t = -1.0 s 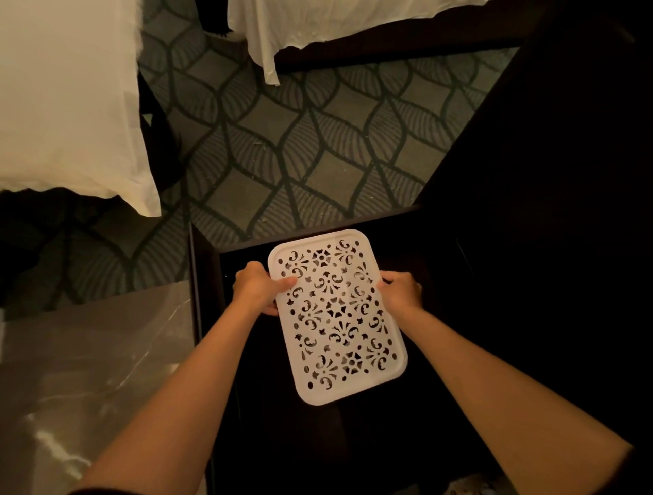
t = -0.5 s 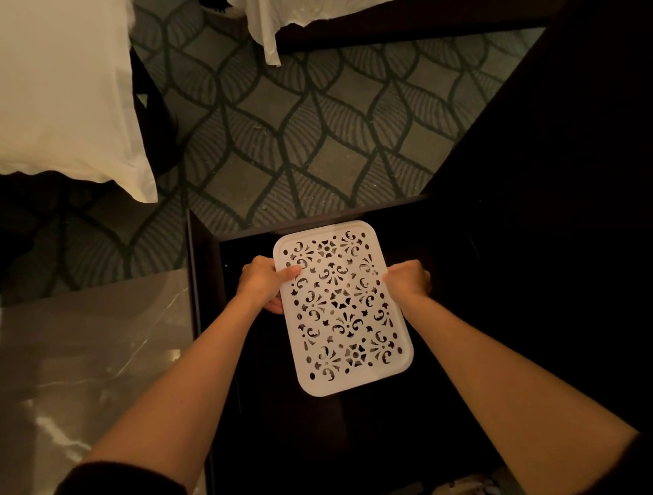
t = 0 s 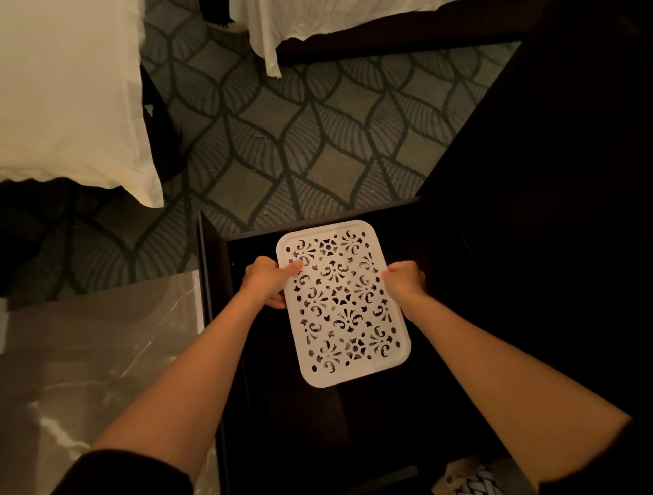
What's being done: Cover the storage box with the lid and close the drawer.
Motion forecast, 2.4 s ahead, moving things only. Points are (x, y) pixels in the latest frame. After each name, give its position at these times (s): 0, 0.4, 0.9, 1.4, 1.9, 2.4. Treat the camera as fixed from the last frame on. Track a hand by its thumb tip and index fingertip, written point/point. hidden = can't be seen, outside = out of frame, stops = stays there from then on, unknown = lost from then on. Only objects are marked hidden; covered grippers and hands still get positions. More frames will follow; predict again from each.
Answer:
dark wooden drawer: (337, 357) (337, 357) (341, 362) (410, 359) (463, 337) (477, 323)
left hand: (303, 262)/(287, 276) (265, 245)/(261, 257) (244, 261)/(189, 256) (336, 243)/(318, 254) (473, 206)/(476, 230) (472, 203)/(482, 224)
right hand: (391, 274)/(381, 279) (396, 271)/(397, 263) (398, 258)/(402, 236) (482, 270)/(473, 269) (510, 283)/(505, 273) (520, 293)/(508, 285)

